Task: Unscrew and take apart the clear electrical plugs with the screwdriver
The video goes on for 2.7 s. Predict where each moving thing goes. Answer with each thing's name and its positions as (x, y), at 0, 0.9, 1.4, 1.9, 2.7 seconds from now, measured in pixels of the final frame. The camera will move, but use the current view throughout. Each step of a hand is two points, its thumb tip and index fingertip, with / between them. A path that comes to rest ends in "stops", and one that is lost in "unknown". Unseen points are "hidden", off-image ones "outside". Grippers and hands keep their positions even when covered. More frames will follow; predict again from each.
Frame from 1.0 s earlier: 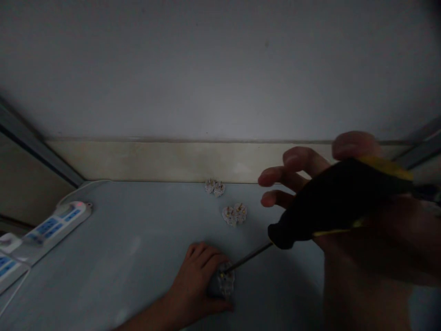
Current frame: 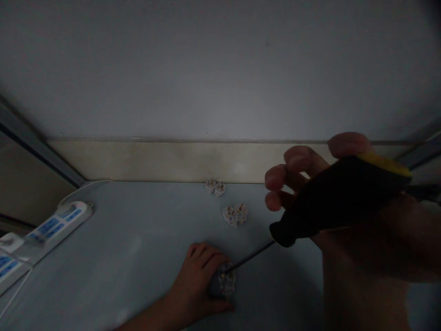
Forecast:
black and yellow screwdriver: (317, 204) (315, 202) (328, 199) (334, 199) (309, 205)

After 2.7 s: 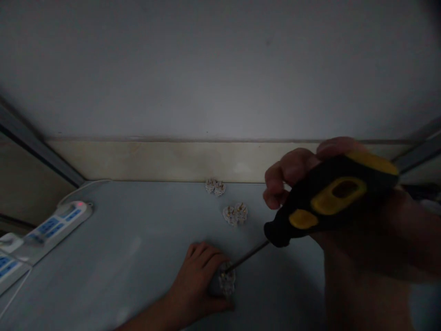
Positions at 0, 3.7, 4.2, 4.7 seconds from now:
black and yellow screwdriver: (311, 204) hidden hidden (332, 195)
clear electrical plug: (227, 279) (231, 186) stops
clear electrical plug shell: (229, 214) (268, 278) (261, 266) (258, 268)
left hand: (231, 315)/(231, 263) (239, 313)/(243, 263) (249, 324)/(240, 264) (244, 317)/(241, 265)

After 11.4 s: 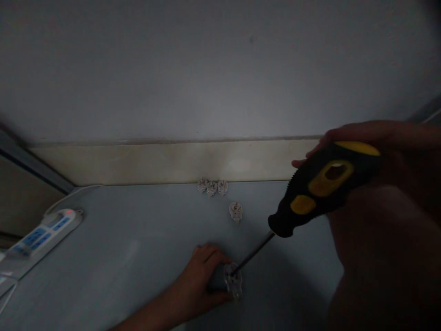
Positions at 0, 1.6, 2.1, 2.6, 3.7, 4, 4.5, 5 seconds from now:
black and yellow screwdriver: hidden (301, 197) hidden hidden (255, 238) stops
clear electrical plug shell: (233, 279) (233, 281) (233, 280) (234, 283) (234, 283) (232, 276) (231, 286) (233, 291)
left hand: (227, 300)/(233, 266) (229, 299)/(233, 267) (224, 296)/(228, 256) (210, 250)/(214, 250) (209, 280)/(221, 268) (212, 302)/(222, 285) (232, 306)/(232, 273) (228, 308)/(230, 278)

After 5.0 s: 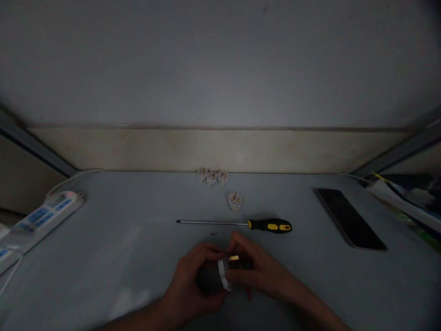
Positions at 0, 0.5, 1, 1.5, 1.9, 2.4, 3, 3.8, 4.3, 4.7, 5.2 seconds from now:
clear electrical plug shell: (228, 273) (228, 272) (235, 250) (237, 250) (234, 261) (230, 281) (225, 279) (227, 285) (227, 275) (219, 268) (219, 267)
white plug base: (223, 274) (221, 273) (217, 261) (215, 259) (210, 250) stops
brass plug pin: hidden hidden hidden hidden hidden hidden (223, 271) (220, 229) stops
left hand: (223, 288)/(226, 261) (221, 285)/(224, 261) (210, 277)/(222, 249) (203, 277)/(220, 249) (208, 272)/(213, 250) (230, 291)/(220, 301) (230, 288)/(217, 296) (232, 294)/(217, 298) (229, 287)/(215, 295) (227, 278)/(212, 290) (228, 282)/(214, 290)
right hand: (224, 278)/(232, 261) (227, 273)/(233, 259) (235, 262)/(227, 240) (241, 259)/(232, 242) (242, 268)/(231, 244) (237, 279)/(227, 270) (229, 266)/(229, 273) (222, 277)/(224, 281) (233, 244)/(229, 243) (226, 274)/(226, 268) (229, 272)/(230, 271)

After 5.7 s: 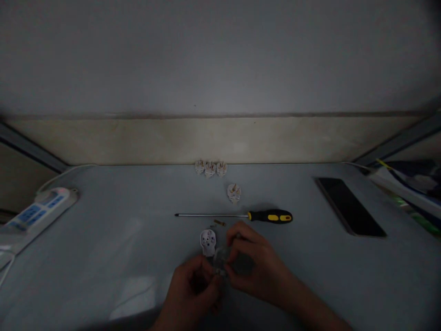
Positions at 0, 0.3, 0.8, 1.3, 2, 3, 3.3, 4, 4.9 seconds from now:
clear electrical plug shell: (220, 261) (219, 262) (220, 261) (222, 260) (226, 250) (226, 250) (226, 250) (226, 250) hidden
white plug base: (208, 242) (208, 242) (208, 242) (208, 242) (208, 242) (208, 242) (208, 242) (209, 249) (208, 263)
brass plug pin: hidden hidden (224, 278) (232, 234) (233, 234) (241, 227) (238, 224) stops
brass plug pin: hidden hidden hidden hidden (249, 282) hidden hidden (241, 273) (226, 262)
left hand: (231, 276)/(213, 284) (229, 274)/(210, 284) (227, 275)/(208, 282) (228, 273)/(216, 282) (233, 294)/(220, 295) (232, 320)/(234, 329) (217, 301)/(226, 308) (191, 259)/(215, 236) (202, 276)/(201, 262)
right hand: (231, 266)/(233, 265) (228, 261)/(230, 265) (228, 276)/(236, 283) (235, 234)/(231, 233) (234, 239)/(231, 239) (247, 234)/(242, 236) (254, 263)/(243, 260) (231, 283)/(232, 277) (227, 266)/(226, 265)

